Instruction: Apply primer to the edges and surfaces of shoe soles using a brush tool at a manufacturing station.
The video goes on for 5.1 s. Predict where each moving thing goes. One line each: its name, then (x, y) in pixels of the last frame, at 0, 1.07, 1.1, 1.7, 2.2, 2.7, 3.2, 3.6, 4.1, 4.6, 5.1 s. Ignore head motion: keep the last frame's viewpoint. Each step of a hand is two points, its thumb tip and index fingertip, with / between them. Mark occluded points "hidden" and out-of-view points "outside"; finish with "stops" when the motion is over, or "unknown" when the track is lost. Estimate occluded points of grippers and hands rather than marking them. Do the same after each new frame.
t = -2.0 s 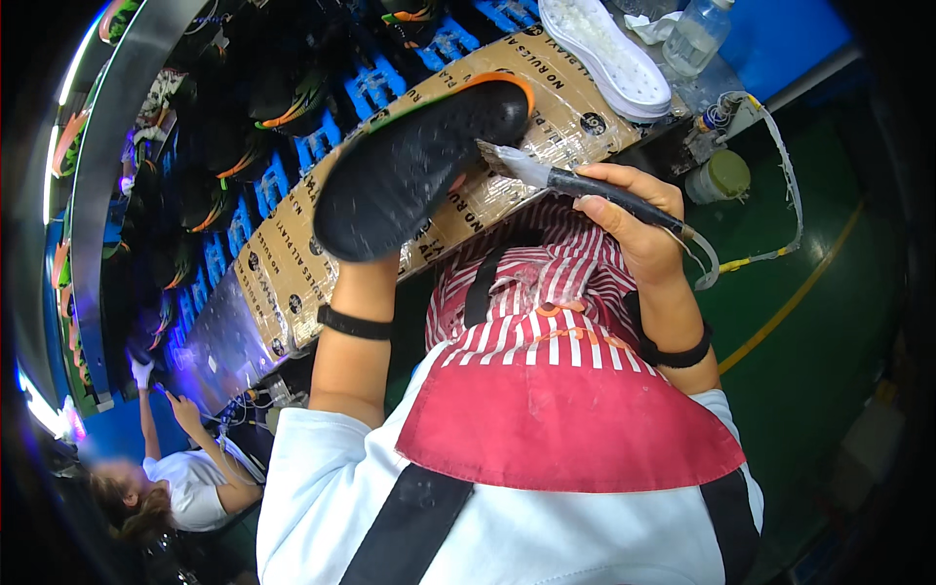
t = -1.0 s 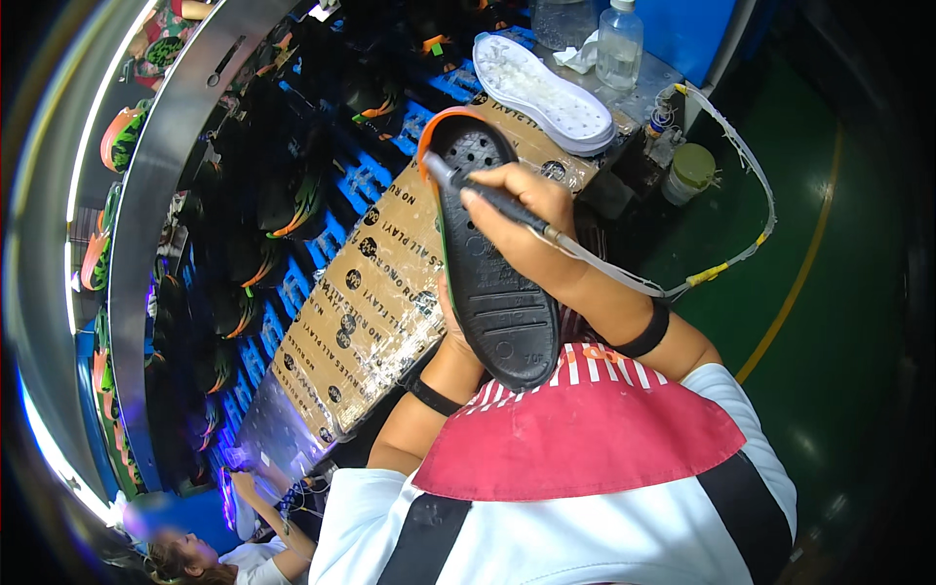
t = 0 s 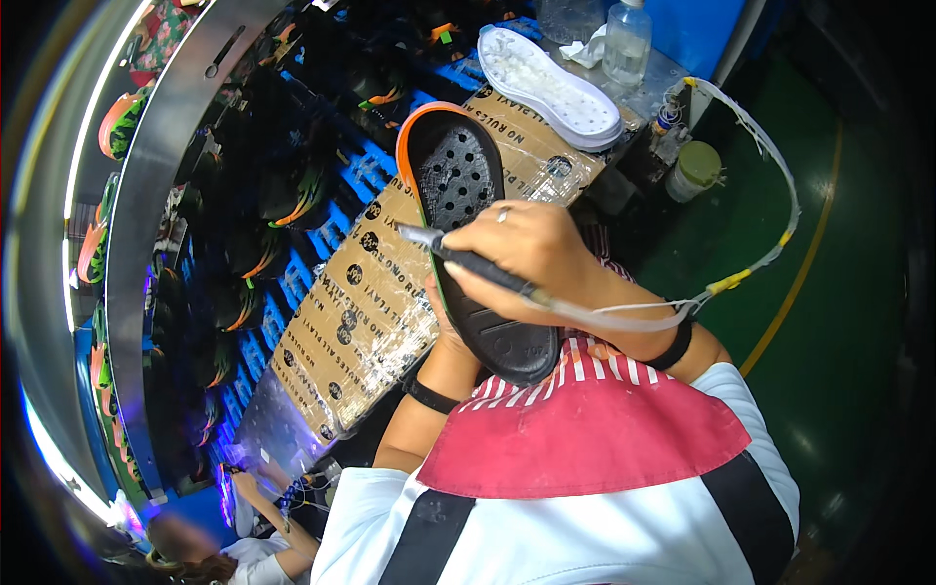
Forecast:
primer brush with hose: (475, 263) (482, 313) (484, 312) (498, 290) (502, 322) (516, 352) (501, 340) (495, 345) (514, 356) (508, 340) (519, 276)
black sole with orange and green trim: (471, 241) (430, 223) (426, 225) (395, 212) (386, 205) (405, 210) (491, 223) (502, 263) (472, 278) (454, 276) (484, 276)
left hand: (423, 271)/(473, 233) (415, 246)/(458, 211) (419, 244)/(454, 212) (350, 254)/(407, 187) (321, 254)/(380, 185) (313, 231)/(373, 179) (425, 200)/(455, 202) (473, 223)/(492, 224) (456, 238)/(474, 241) (422, 239)/(441, 243) (430, 253)/(463, 255)
right hand: (466, 262)/(462, 240) (469, 315)/(459, 295) (470, 318)/(460, 296) (486, 313)/(474, 287) (498, 336)/(483, 311) (509, 368)/(487, 349) (495, 359)/(475, 342) (496, 362)/(476, 347) (508, 368)/(485, 358) (505, 349)/(488, 338) (512, 279)/(505, 265)

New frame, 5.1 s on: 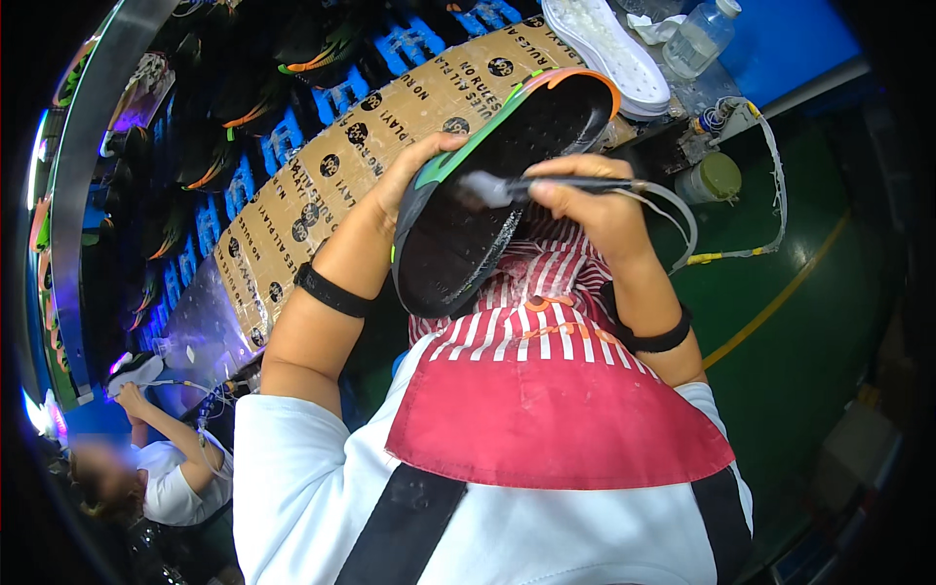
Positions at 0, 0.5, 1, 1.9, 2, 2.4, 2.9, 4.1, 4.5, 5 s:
primer brush with hose: (548, 186) (560, 165) (608, 158) (606, 175) (602, 173) (602, 177) (629, 183) (529, 223) (540, 233) (530, 212)
black sole with orange and green trim: (494, 187) (446, 143) (432, 110) hidden hidden hidden hidden hidden hidden hidden
black sole with orange and green trim: hidden hidden hidden hidden hidden hidden (385, 46) (501, 131) (450, 116) (394, 102)
left hand: (458, 136)/(485, 155) (376, 133)/(437, 120) (336, 155)/(438, 118) unknown
right hand: (542, 185)/(536, 171) (541, 179)/(545, 149) (587, 162)/(586, 137) (595, 180)/(591, 161) (592, 180)/(587, 160) (587, 185)/(585, 160) (627, 184)/(621, 168) (534, 198)/(543, 173) (519, 224)/(524, 195) (508, 236)/(502, 204)

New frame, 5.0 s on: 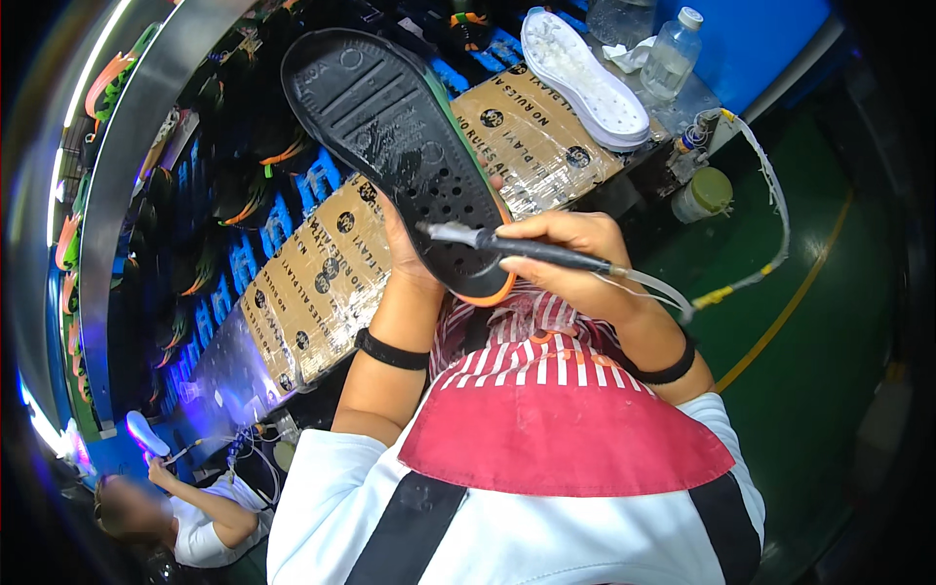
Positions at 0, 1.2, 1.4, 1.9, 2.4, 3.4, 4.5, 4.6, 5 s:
primer brush with hose: (524, 249) (521, 315) (510, 300) (524, 318) (541, 266) (517, 153) (505, 197) (495, 215) (484, 257)
black sole with orange and green trim: (402, 161) (487, 157) (513, 169) (516, 214) (405, 146) (492, 226) (468, 212) (468, 210) (429, 182)
left hand: (367, 182)/(453, 149) (413, 160)/(461, 160) (442, 154)/(480, 173) (486, 190)/(494, 214) (358, 175)/(400, 147) (430, 234)/(498, 214) (404, 235)/(472, 201) (406, 234)/(471, 205) (383, 215)/(438, 180)
right hand: (506, 271)/(500, 244) (515, 327)/(497, 304) (508, 316)/(489, 291) (511, 329)/(492, 312) (537, 287)/(526, 257) (496, 149)/(505, 132) (481, 210)/(488, 193) (474, 221)/(480, 205) (471, 267)/(468, 244)

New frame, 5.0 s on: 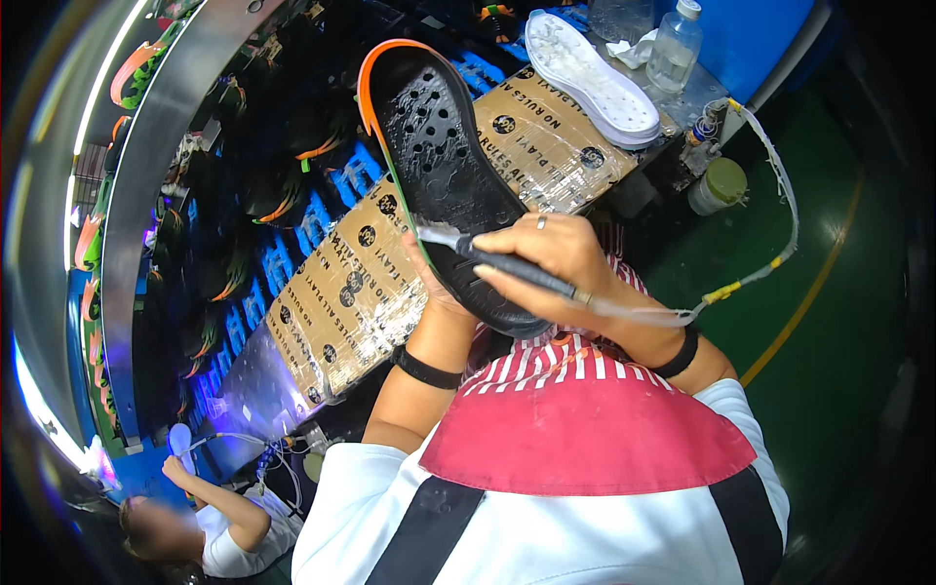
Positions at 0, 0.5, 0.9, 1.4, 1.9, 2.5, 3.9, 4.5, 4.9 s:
primer brush with hose: (505, 263) (516, 302) (534, 306) (527, 304) (533, 328) (516, 321) (548, 235) (545, 226) (624, 177)
black sole with orange and green trim: (446, 190) (406, 184) (385, 181) (449, 184) (529, 206) (516, 244) (501, 242) (434, 212) (424, 194)
left hand: (402, 226)/(455, 189) (367, 224)/(429, 166) (326, 226)/(390, 159) (360, 188)/(428, 156) (458, 177)/(483, 187) (494, 194)/(510, 205) (447, 212)/(486, 225) (384, 228)/(443, 198) (350, 235)/(437, 191)
right hand: (492, 274)/(488, 252) (505, 315)/(494, 289) (525, 320)/(508, 293) (521, 326)/(505, 300) (522, 342)/(503, 324) (519, 333)/(500, 318) (537, 245)/(530, 228) (533, 243)/(530, 218) (612, 187)/(611, 165)

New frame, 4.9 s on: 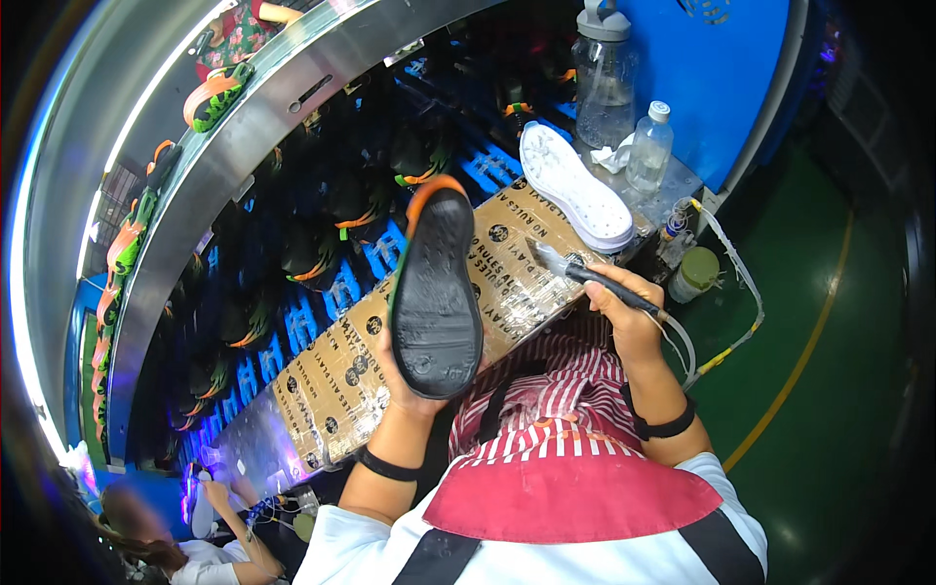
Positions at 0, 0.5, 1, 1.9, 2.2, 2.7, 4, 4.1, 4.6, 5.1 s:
primer brush with hose: (597, 279) (604, 293) (587, 302) (583, 312) (560, 298) (515, 331) (507, 385) (509, 376) (513, 388) (507, 376)
black sole with orange and green trim: (436, 290) (304, 19) (304, 19) (304, 19) hidden hidden hidden hidden hidden hidden
black sole with orange and green trim: (216, 97) (216, 97) (216, 98) (356, 216) (475, 282) (474, 295) (395, 275) (396, 269) (415, 263) (478, 273)
left hand: (374, 317)/(446, 288) (246, 34)/(288, 32) (203, 92)/(198, 91) (319, 243)/(392, 210) (449, 297)/(509, 293) (444, 318)/(500, 310) (368, 303)/(449, 266) (369, 300)/(446, 264) (371, 292)/(448, 266) (430, 276)/(466, 277)
right hand: (586, 288)/(587, 269) (593, 296)/(592, 280) (579, 306)/(577, 291) (576, 320)/(573, 303) (545, 302)/(549, 286) (503, 345)/(506, 327) (497, 397)/(485, 381) (500, 384)/(491, 366) (503, 404)/(489, 385) (500, 396)/(487, 374)

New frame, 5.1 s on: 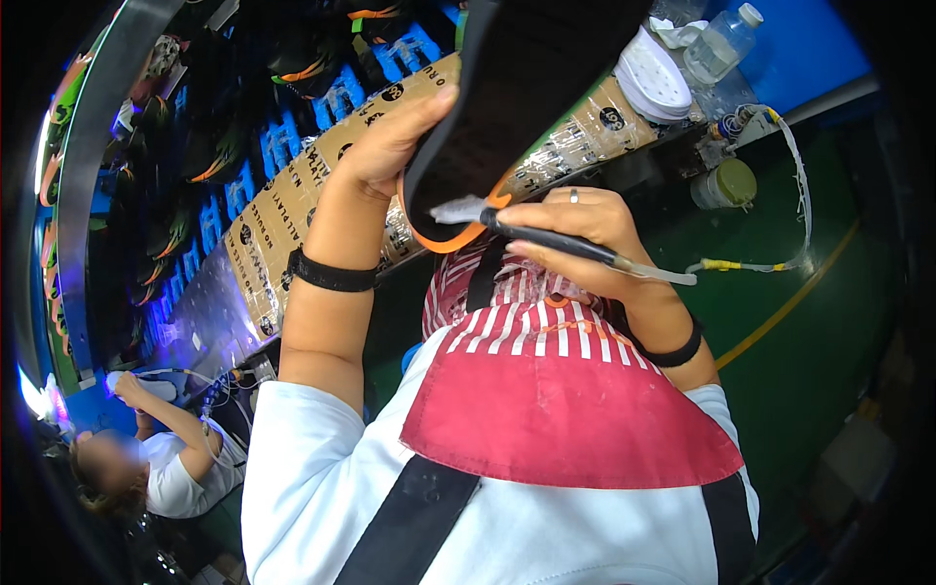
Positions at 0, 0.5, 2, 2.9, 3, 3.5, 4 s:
primer brush with hose: (534, 235) (515, 257) (590, 90) (578, 115) (544, 144) (527, 196) (537, 196)
black sole with orange and green trim: (512, 95) (549, 154) (483, 163) (504, 168) (507, 170) (474, 148) (462, 128)
left hand: (447, 88)/(492, 98) (506, 119)/(517, 149) (414, 168)/(511, 157) (435, 172)/(502, 147) (432, 173)/(502, 148) (413, 166)/(490, 151) (402, 147)/(488, 113)
right hand: (519, 260)/(508, 228) (507, 271)/(496, 242) (565, 82)/(569, 70) (552, 121)/(566, 106) (526, 139)/(537, 118) (505, 197)/(516, 176) (514, 204)/(521, 177)

